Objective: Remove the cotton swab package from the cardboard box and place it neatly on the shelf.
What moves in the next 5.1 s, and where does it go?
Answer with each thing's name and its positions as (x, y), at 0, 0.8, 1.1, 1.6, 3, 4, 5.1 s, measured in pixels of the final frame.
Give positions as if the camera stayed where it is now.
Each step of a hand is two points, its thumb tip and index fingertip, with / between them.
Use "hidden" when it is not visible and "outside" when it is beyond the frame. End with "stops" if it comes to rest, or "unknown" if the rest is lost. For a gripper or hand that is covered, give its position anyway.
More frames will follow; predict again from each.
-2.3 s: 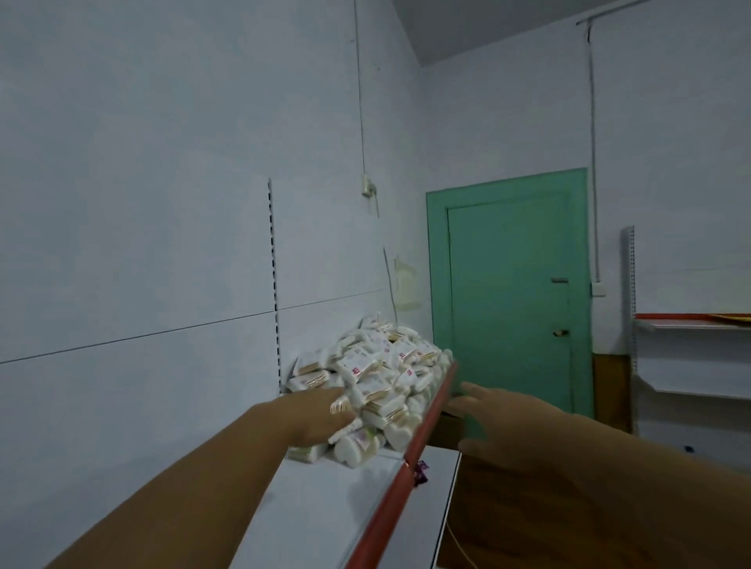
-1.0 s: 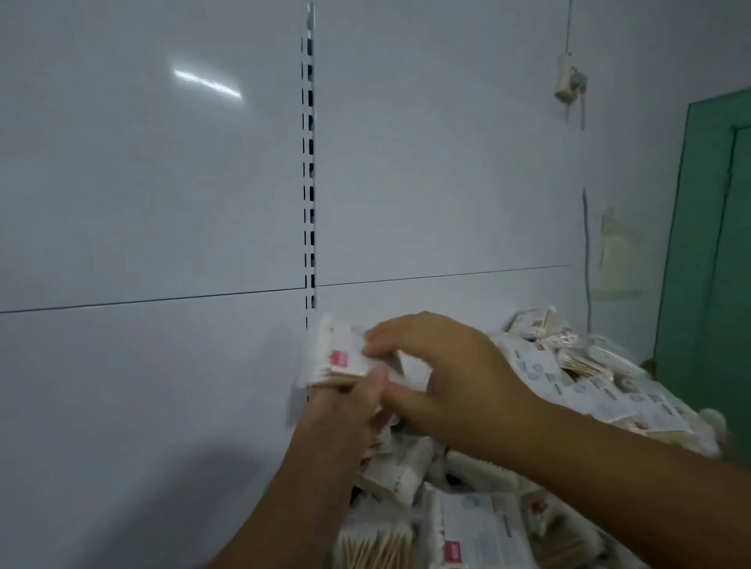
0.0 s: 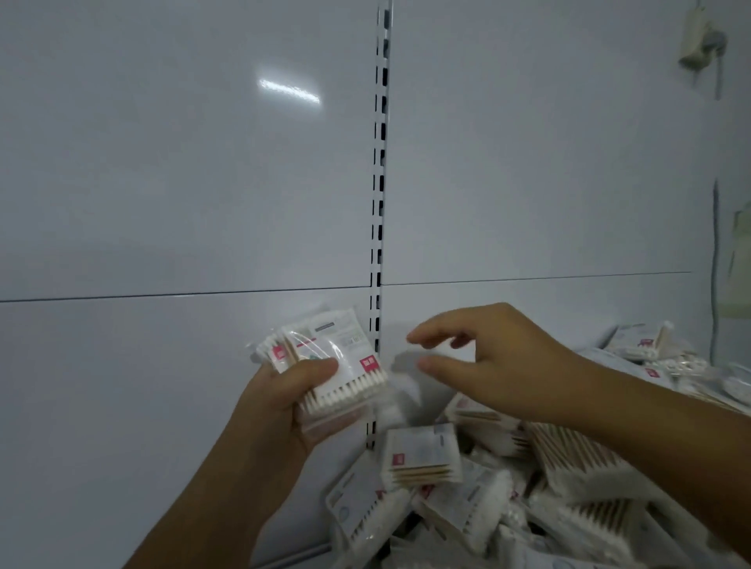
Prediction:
cotton swab pack: (282, 352) (274, 348) outside hidden hidden hidden hidden
cotton swab pack: (336, 366) (324, 346) (77, 497) hidden hidden hidden hidden
cotton swab pack: (420, 454) (371, 314) (166, 437) hidden hidden hidden hidden
left hand: (346, 378)/(349, 336) (363, 343)/(347, 314) (137, 508)/(153, 411) unknown
right hand: (408, 361)/(391, 335) (337, 335)/(339, 300) (149, 425)/(79, 340) unknown

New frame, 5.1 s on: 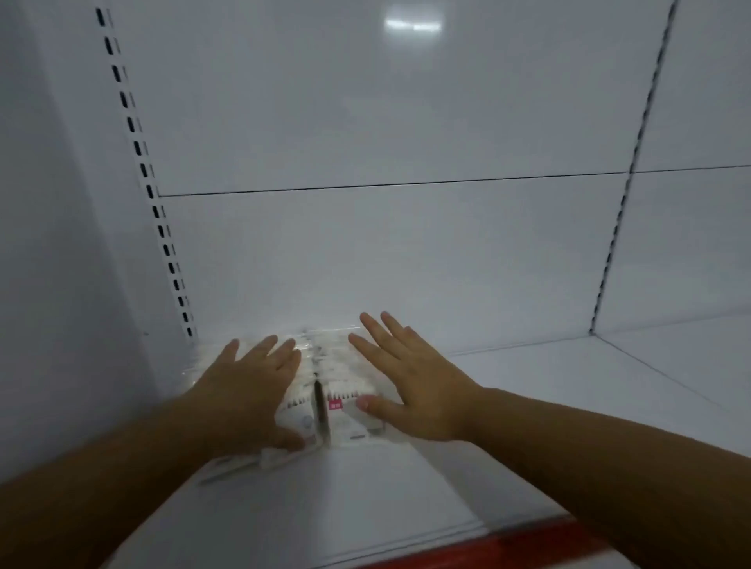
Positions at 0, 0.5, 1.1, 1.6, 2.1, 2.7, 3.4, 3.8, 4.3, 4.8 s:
left hand: (311, 430)/(301, 340) outside/(715, 261) outside outside outside outside outside outside outside outside
right hand: (356, 398)/(348, 331) outside outside outside outside outside outside outside outside outside

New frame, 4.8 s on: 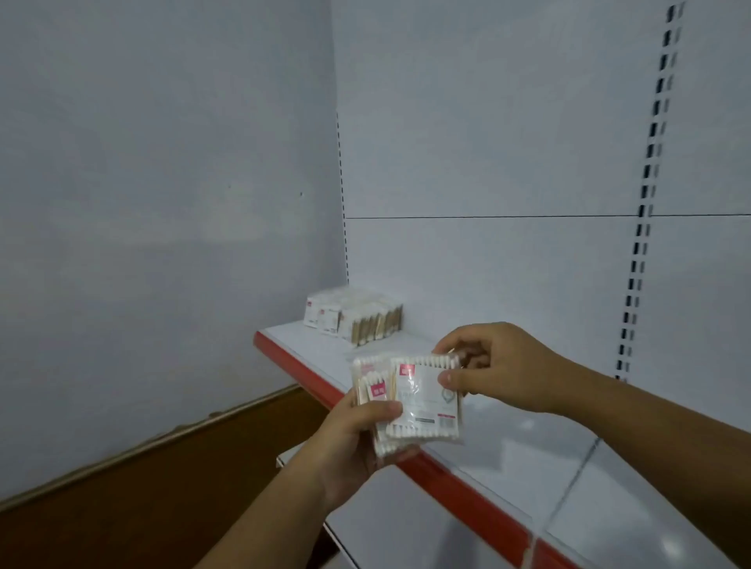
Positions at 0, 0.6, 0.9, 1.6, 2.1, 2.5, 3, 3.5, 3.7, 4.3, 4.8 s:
cotton swab pack: (366, 368) (234, 303) (259, 291) (298, 301) (297, 301) (334, 314) (339, 330) hidden hidden hidden hidden
cotton swab pack: (380, 405) (256, 317) (276, 308) (319, 307) (335, 330) (335, 330) (335, 330) hidden hidden hidden hidden
cotton swab pack: (425, 399) (310, 298) (305, 311) hidden hidden hidden hidden hidden hidden hidden hidden
left hand: (409, 424)/(407, 387) (251, 313)/(260, 314) (264, 299)/(278, 298) (293, 290)/(311, 302) (289, 305)/(308, 300) (320, 321)/(335, 288) (330, 338)/(357, 302) (404, 319)/(434, 303) (570, 466)/(646, 421) unknown
right hand: (439, 379)/(434, 361) (312, 291)/(321, 284) (302, 299)/(315, 296) (312, 297)/(317, 291) (313, 289)/(328, 282) (332, 310)/(340, 297) (333, 325)/(355, 304) (442, 377)/(478, 338) outside/(746, 547) unknown

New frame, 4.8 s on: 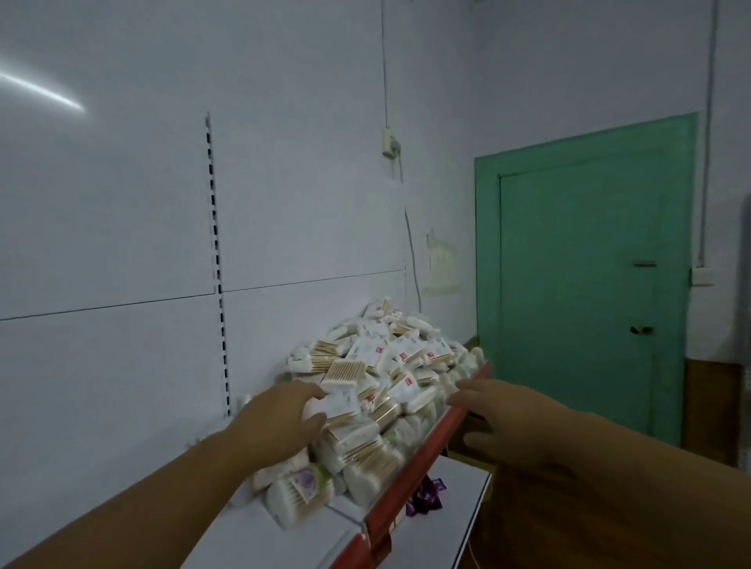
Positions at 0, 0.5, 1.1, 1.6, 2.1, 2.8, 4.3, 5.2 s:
cotton swab pack: hidden hidden (387, 300) (334, 312) (318, 322) (263, 400) hidden hidden
cotton swab pack: hidden hidden hidden (369, 317) (309, 342) (263, 426) hidden hidden
cotton swab pack: (344, 375) (344, 375) (344, 375) (344, 375) (347, 375) (245, 375) hidden hidden
left hand: (327, 411)/(328, 388) (360, 348)/(354, 343) (368, 296)/(367, 311) (311, 322)/(308, 320) (312, 342)/(297, 343) (252, 392)/(205, 390) unknown
right hand: (450, 432)/(434, 400) (446, 378)/(429, 353) (387, 325)/(375, 307) (378, 329)/(366, 317) (360, 373)/(334, 360) (245, 327)/(250, 344) unknown

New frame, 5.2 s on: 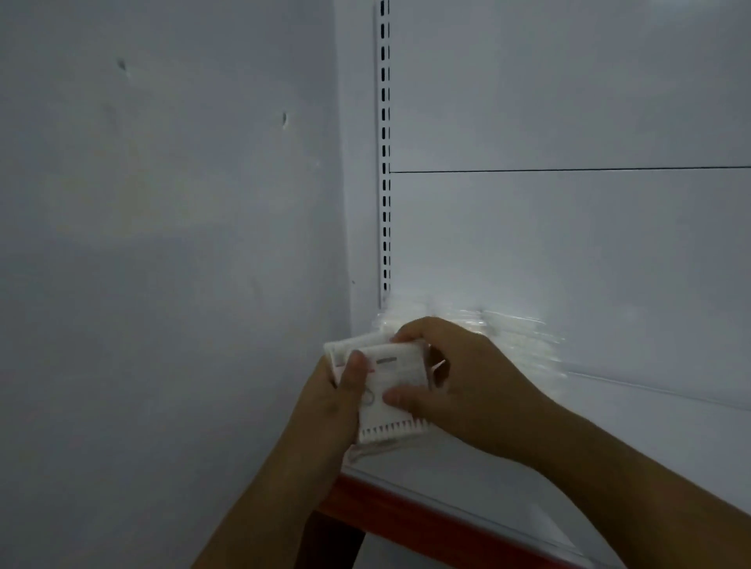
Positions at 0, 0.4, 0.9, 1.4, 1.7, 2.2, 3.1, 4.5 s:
cotton swab pack: (343, 355) (395, 361) (454, 367) (451, 414) (451, 414) (444, 416) stops
cotton swab pack: (392, 393) (525, 355) (532, 418) (525, 433) (526, 432) (514, 429) stops
left hand: (367, 341)/(382, 349) (381, 363)/(408, 344) (445, 366)/(439, 343) (457, 390)/(447, 379) (460, 381)/(483, 373) outside unknown
right hand: (379, 391)/(390, 351) (521, 350)/(522, 333) (526, 425)/(561, 399) (521, 433)/(511, 362) (532, 434)/(512, 366) (712, 468)/(706, 383) unknown

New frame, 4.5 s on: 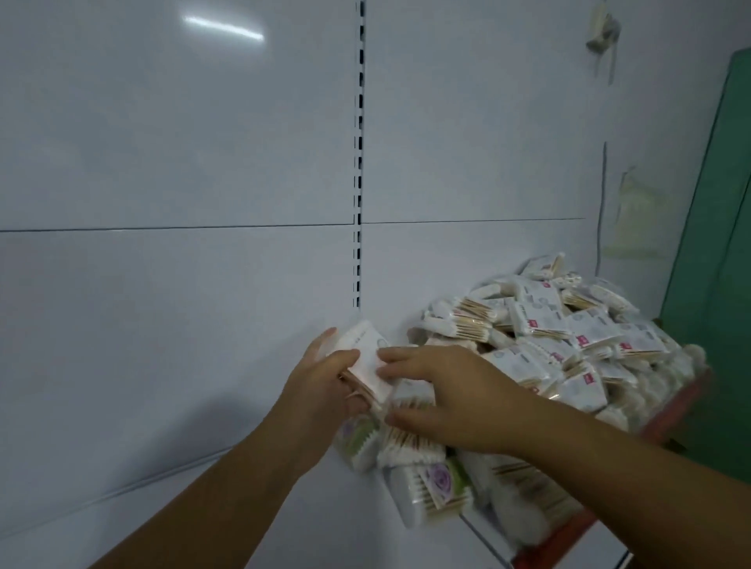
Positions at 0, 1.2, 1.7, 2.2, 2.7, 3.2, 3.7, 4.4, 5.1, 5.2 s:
cotton swab pack: (366, 361) (235, 316) (239, 330) outside hidden hidden hidden hidden hidden hidden
cotton swab pack: hidden (275, 317) (286, 324) outside hidden hidden hidden hidden hidden hidden
cotton swab pack: hidden (341, 384) (372, 300) (181, 498) hidden hidden hidden hidden hidden hidden
left hand: (358, 351)/(360, 337) (270, 321)/(275, 293) (286, 332)/(279, 305) outside/(137, 501) unknown
right hand: (376, 406)/(368, 369) (337, 388)/(342, 365) (378, 334)/(381, 292) (192, 563)/(187, 537) unknown

